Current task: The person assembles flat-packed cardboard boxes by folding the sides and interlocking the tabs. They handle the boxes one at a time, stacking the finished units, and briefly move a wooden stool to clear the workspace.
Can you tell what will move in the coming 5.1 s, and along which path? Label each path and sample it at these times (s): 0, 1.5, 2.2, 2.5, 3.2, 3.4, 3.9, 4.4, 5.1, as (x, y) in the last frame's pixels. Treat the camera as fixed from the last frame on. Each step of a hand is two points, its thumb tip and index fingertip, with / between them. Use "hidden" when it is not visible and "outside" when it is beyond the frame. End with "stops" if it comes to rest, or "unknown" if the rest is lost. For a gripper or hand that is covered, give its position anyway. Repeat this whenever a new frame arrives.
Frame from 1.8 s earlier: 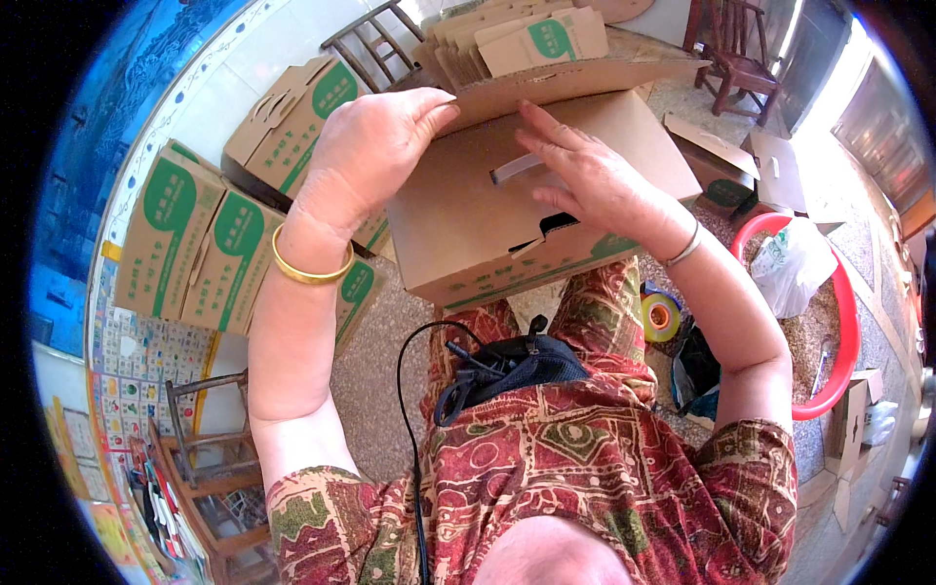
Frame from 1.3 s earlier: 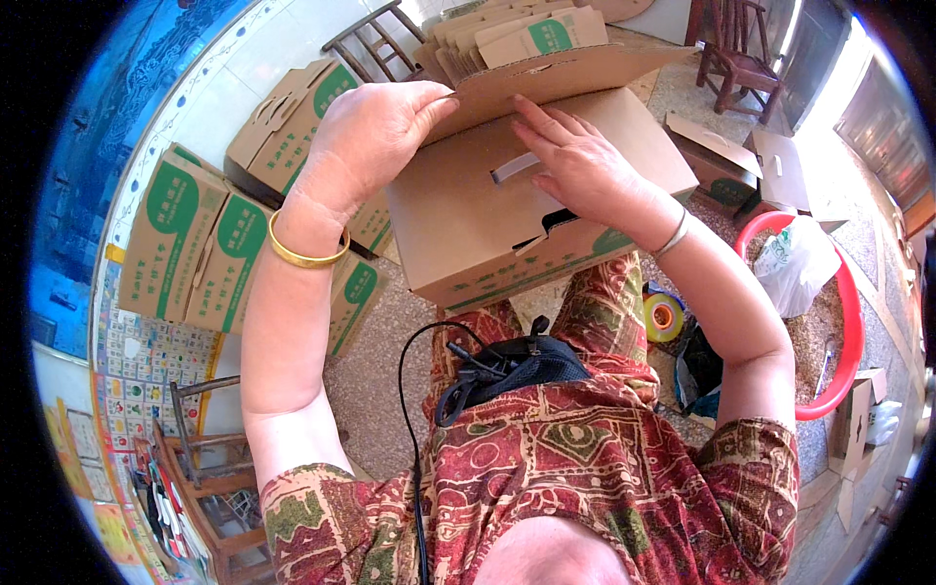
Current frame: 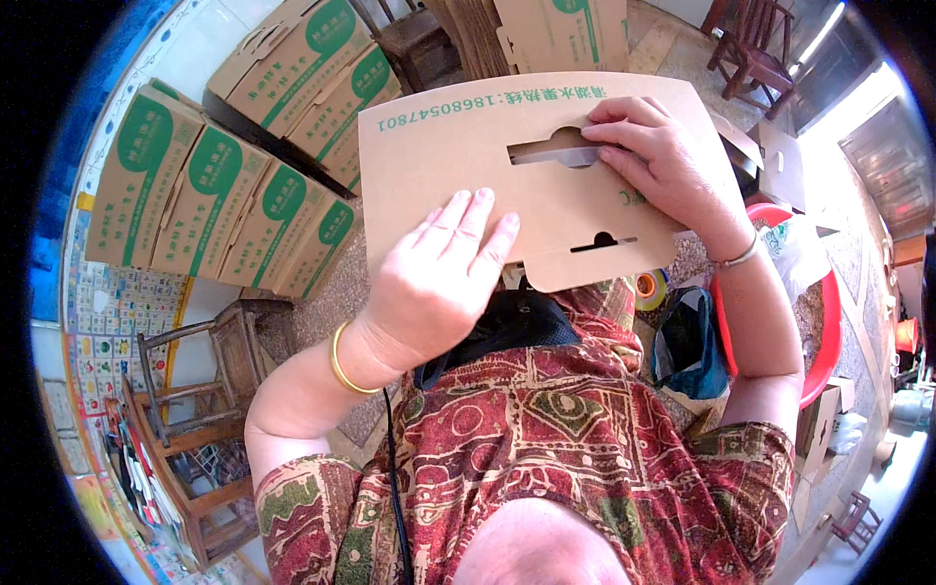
assembled cardboard box with white handle: (526, 175) (546, 187) (549, 151) (558, 147) (564, 140) (565, 141) (564, 134) (558, 137) (567, 131)
left hand: (476, 259)/(504, 217) (514, 282)/(538, 234) (513, 200)/(523, 140) (525, 199)/(554, 153) (551, 143)/(557, 122) (549, 143)/(550, 128) (552, 174)/(562, 144) (562, 179)/(553, 162) (587, 184)/(569, 170)
right hand: (607, 156)/(594, 132) (578, 170)/(600, 167) (544, 64)/(573, 94) (651, 59)/(640, 45) (611, 175)/(621, 149) (594, 170)/(602, 153) (593, 157)/(592, 151) (596, 179)/(597, 164) (644, 224)/(650, 199)

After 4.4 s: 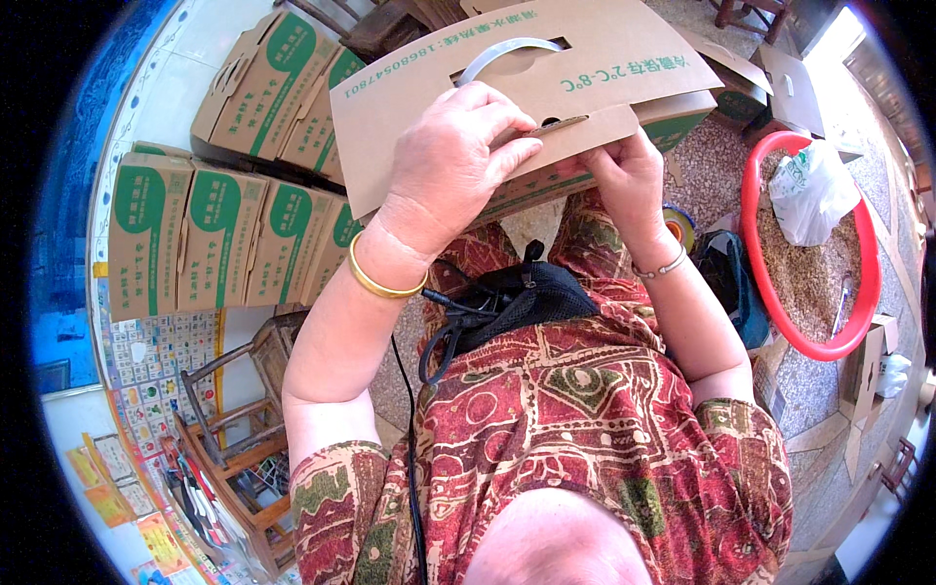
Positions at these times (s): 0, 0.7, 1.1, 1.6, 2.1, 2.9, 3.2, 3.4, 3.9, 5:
left hand: (534, 147)/(520, 131) (566, 145)/(544, 135) (570, 146)/(554, 131) (542, 164)/(515, 143) (539, 174)/(512, 137) (527, 203)/(512, 125) (530, 190)/(515, 141) (530, 181)/(518, 136) (532, 164)/(504, 123) (529, 117)/(514, 89)
right hand: (578, 137)/(578, 121) (639, 176)/(638, 149) (608, 171)/(597, 155) (577, 150)/(563, 108) (560, 131)/(557, 118) (641, 126)/(634, 104) (614, 145)/(609, 110) (583, 153)/(568, 117) (599, 174)/(563, 145) (560, 116)/(540, 51)

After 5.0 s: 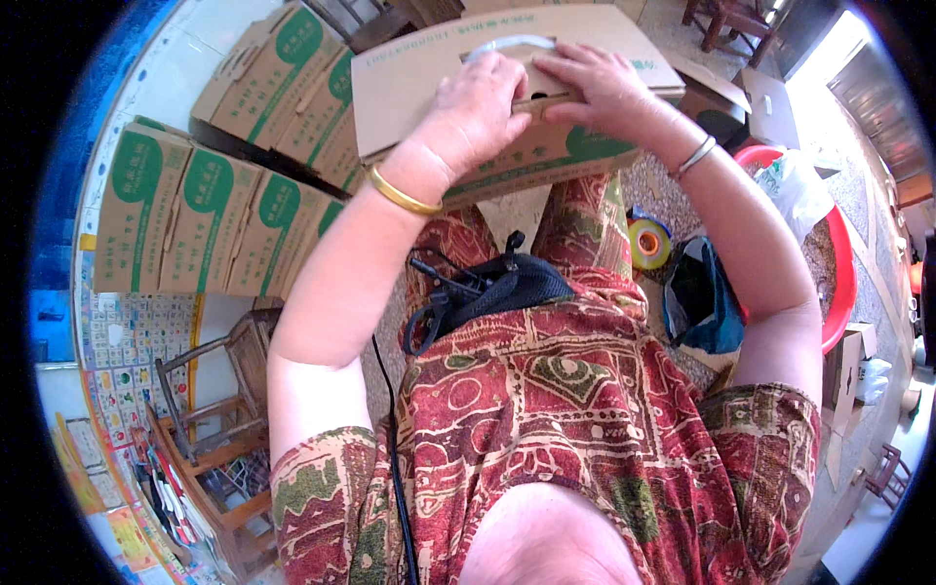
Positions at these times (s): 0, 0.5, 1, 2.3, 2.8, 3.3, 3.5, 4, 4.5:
assembled cardboard box with white handle: (519, 99) (510, 100) (502, 97) (515, 78) (509, 78) (525, 99) (517, 101) (503, 110) (515, 107)
left hand: (523, 114)/(512, 87) (517, 124)/(499, 89) (527, 134)/(506, 104) (408, 70)/(400, 33) (435, 65)/(425, 59) (440, 77)/(433, 58) (459, 92)/(446, 59) (488, 79)/(421, 63) (494, 51)/(478, 49)
right hand: (551, 117)/(538, 57) (559, 113)/(551, 71) (520, 73)/(503, 47) outside/(540, 11) (556, 22)/(536, 31) (544, 47)/(526, 55) (539, 50)/(520, 57) (514, 75)/(485, 83) (556, 38)/(503, 61)

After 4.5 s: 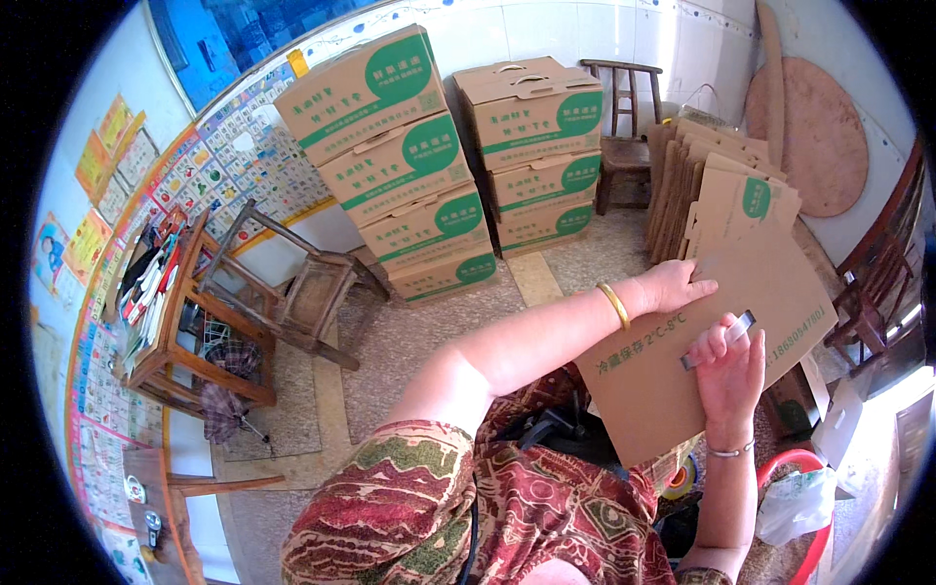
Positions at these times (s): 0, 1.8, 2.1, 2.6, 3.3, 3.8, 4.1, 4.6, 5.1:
assembled cardboard box with white handle: (702, 339) (722, 312) (717, 316) (738, 277) (734, 304) (764, 183) (783, 113) (684, 11) outside
left hand: (717, 287)/(703, 268) (606, 283)/(611, 292) (604, 276)/(608, 281) (601, 285)/(609, 295) (630, 295)/(638, 310) (636, 297)/(642, 307) (640, 286)/(647, 296) (648, 274)/(659, 282) (642, 259)/(655, 267)
right hand: (763, 327)/(728, 317) (767, 279)/(769, 281) (771, 265)/(773, 277) (776, 230)/(764, 214) (775, 213)/(776, 208) (819, 106)/(815, 103) unknown

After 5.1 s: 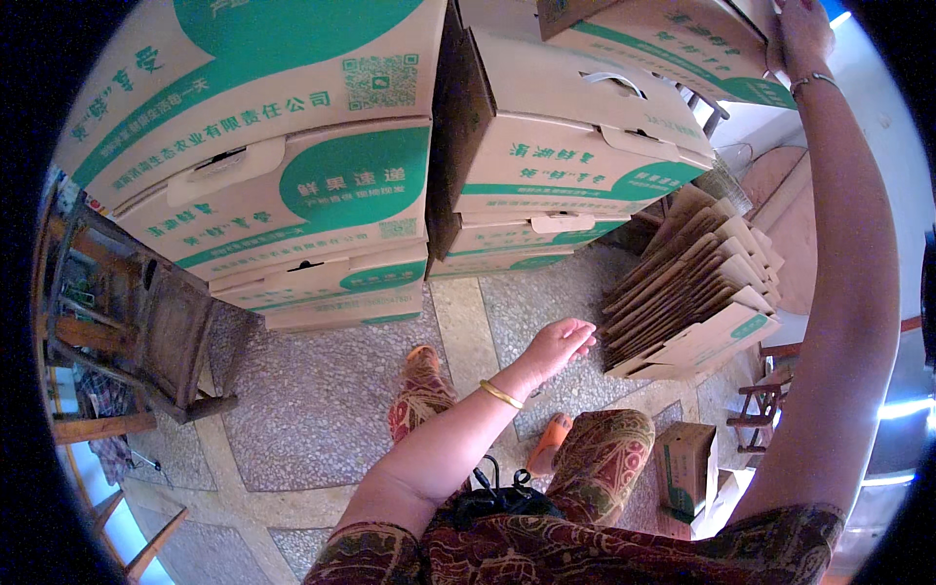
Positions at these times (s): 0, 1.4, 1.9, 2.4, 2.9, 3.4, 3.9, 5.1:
assembled cardboard box with white handle: (673, 41) (604, 54) (577, 43) (581, 42) (580, 53) hidden hidden hidden
flat-packed cardboard box with green print: (702, 342) (702, 342) (702, 342) (702, 342) (702, 342) (702, 342) (685, 318) (664, 337)
left hand: (589, 327)/(595, 332) (583, 316)/(588, 322) (582, 320)/(588, 325) (578, 324)/(585, 327) (579, 327)/(585, 329) (579, 323)/(586, 328) (588, 324)/(593, 331) (560, 327)/(565, 334)
right hand: outside outside (604, 55)/(610, 35) (573, 68)/(581, 47) (557, 81)/(553, 55) (645, 79)/(640, 79) (719, 304)/(722, 291) (694, 336)/(694, 335)

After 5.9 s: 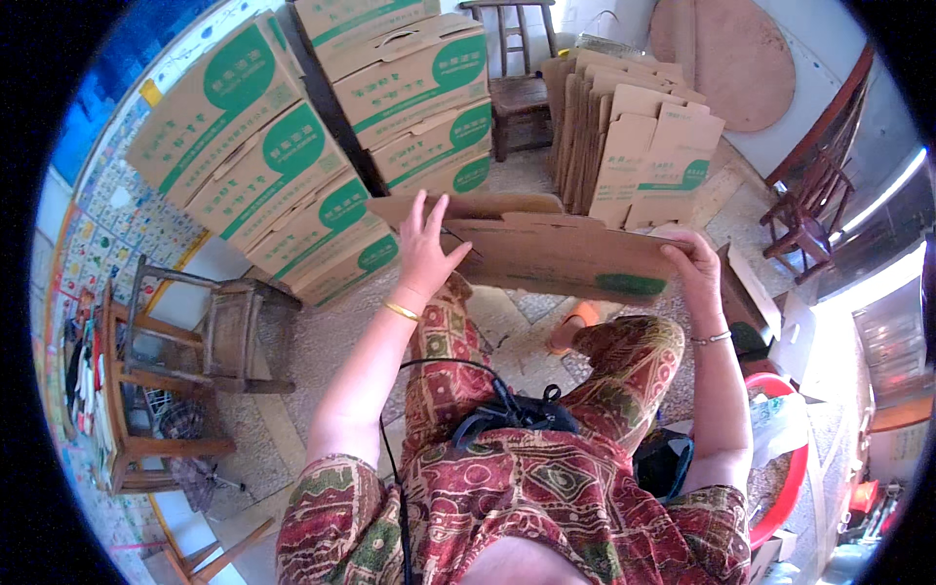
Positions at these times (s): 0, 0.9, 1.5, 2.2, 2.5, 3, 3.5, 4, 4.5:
flat-packed cardboard box with green print: (548, 252) (595, 306) (588, 321) (589, 345) (589, 332) (576, 345) (576, 320) (569, 318) (566, 316)
left hand: (465, 244)/(445, 196) (595, 362)/(609, 332) (549, 368)/(561, 356) (507, 401)/(518, 398) (510, 388)/(524, 388) (556, 445)/(564, 436) (549, 464)/(562, 438) (552, 486)/(569, 428) (574, 480)/(594, 417)
right hand: (664, 250)/(665, 239) (667, 391)/(676, 387) (685, 386)/(708, 366) (719, 410)/(733, 405) (712, 406)/(724, 400) (701, 403)/(710, 389) (690, 393)/(696, 380) (678, 392)/(686, 381) (670, 403)/(676, 380)

